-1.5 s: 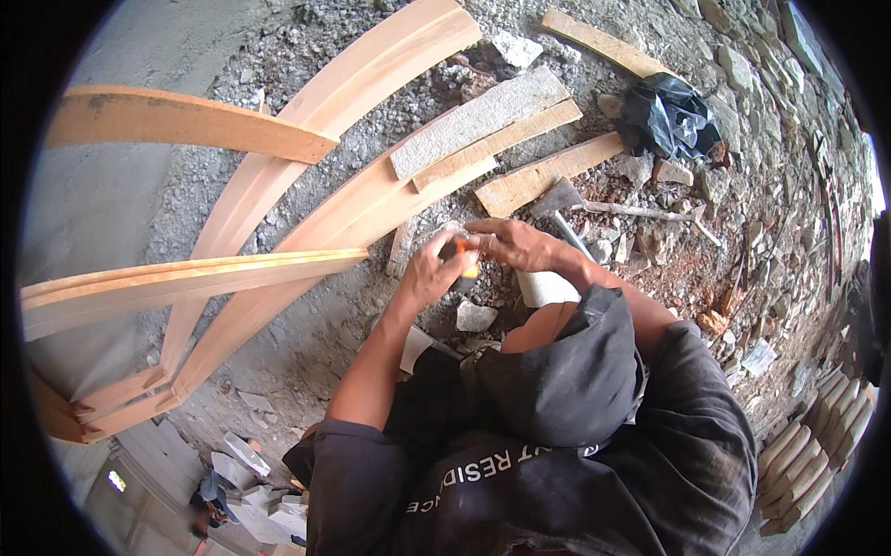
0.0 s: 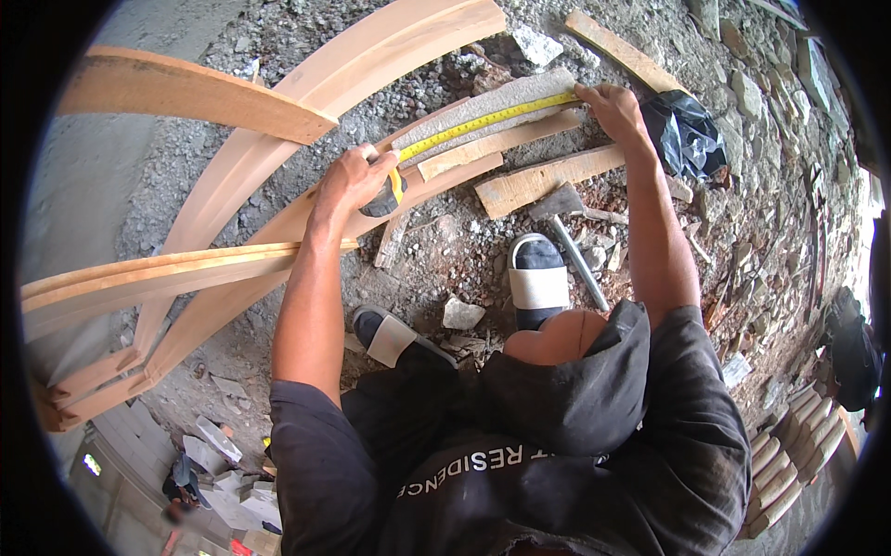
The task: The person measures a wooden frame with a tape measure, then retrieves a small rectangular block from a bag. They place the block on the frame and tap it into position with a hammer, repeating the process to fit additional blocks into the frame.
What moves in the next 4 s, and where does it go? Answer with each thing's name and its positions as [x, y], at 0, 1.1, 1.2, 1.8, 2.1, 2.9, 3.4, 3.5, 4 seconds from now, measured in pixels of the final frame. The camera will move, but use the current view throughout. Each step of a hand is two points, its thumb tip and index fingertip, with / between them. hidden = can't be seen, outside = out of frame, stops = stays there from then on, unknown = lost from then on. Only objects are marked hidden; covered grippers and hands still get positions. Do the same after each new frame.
yellow and grey tape measure: [379, 192] [476, 266] stops
narrow wooden strip: [498, 145] [499, 143] [502, 140] [516, 137] stops
left hand: [393, 156]/[378, 166] [486, 221]/[486, 202] [464, 193]/[471, 173] [435, 181]/[445, 164] stops
right hand: [578, 87]/[588, 103] [552, 129]/[540, 149] [547, 126]/[537, 143] [548, 126]/[537, 138] [548, 124]/[540, 138] [549, 120]/[540, 135] [537, 127]/[531, 139] stops

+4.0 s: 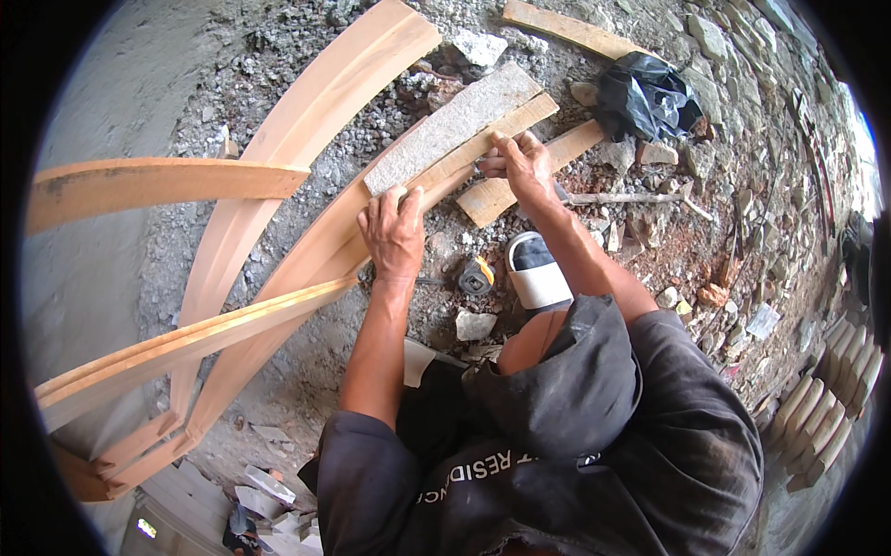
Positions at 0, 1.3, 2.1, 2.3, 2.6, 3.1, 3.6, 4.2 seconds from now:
metal-handled hatchet hammer: [561, 196] [561, 196] [561, 196] [561, 196] [561, 196] [561, 196] [561, 196] [547, 223]
right hand: [497, 130]/[499, 144] [483, 138]/[483, 148] [485, 136]/[484, 148] [484, 137]/[484, 152] [485, 134]/[482, 156] [483, 133]/[482, 156] [580, 211]/[586, 188] [556, 244]/[567, 231]

